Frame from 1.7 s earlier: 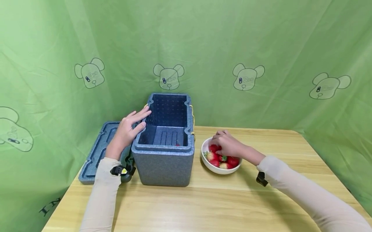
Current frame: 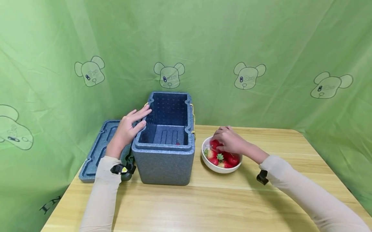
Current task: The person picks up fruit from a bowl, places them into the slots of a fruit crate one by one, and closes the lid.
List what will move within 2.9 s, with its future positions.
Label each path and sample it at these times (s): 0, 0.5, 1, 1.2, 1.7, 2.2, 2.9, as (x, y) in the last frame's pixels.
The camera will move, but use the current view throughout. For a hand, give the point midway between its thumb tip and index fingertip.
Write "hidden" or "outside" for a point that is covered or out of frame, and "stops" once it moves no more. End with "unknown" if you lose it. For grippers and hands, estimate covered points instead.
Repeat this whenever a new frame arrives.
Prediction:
red cherry with stem: (215, 144) (215, 139) (217, 130) (217, 124) (214, 112) (207, 103) (188, 100)
right hand: (223, 144) (224, 140) (225, 130) (226, 124) (224, 112) (217, 104) (197, 102)

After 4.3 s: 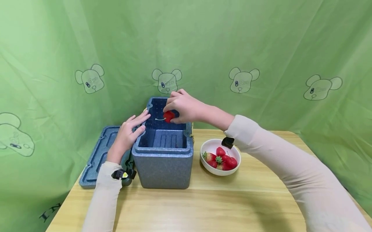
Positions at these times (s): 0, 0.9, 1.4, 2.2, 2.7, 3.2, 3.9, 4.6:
red cherry with stem: (169, 116) (180, 135) stops
right hand: (177, 117) (178, 117) (191, 112) (218, 130) (217, 145) (217, 152) (217, 154) (216, 155)

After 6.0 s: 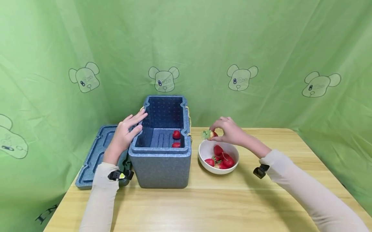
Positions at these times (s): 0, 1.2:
strawberry with pale leafy top: (211, 135) (209, 103)
right hand: (220, 136) (219, 103)

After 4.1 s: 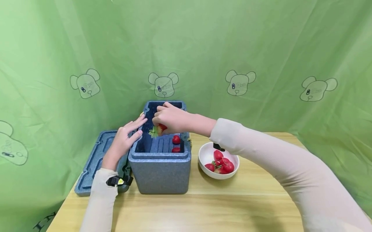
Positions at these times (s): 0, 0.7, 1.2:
strawberry with pale leafy top: (159, 129) (161, 144) (161, 144)
right hand: (169, 132) (171, 129) (179, 122)

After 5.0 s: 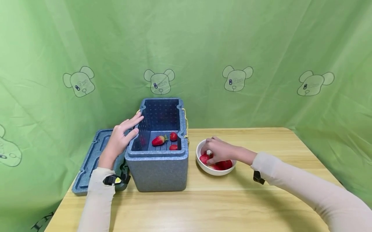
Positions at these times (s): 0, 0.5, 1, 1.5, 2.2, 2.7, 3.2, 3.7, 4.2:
red strawberry: (205, 159) (204, 153) (205, 148) (206, 140) (210, 126) (209, 118) (205, 110) (201, 103) (194, 102)
right hand: (213, 159) (213, 154) (214, 148) (215, 140) (219, 127) (218, 118) (215, 111) (210, 104) (203, 104)

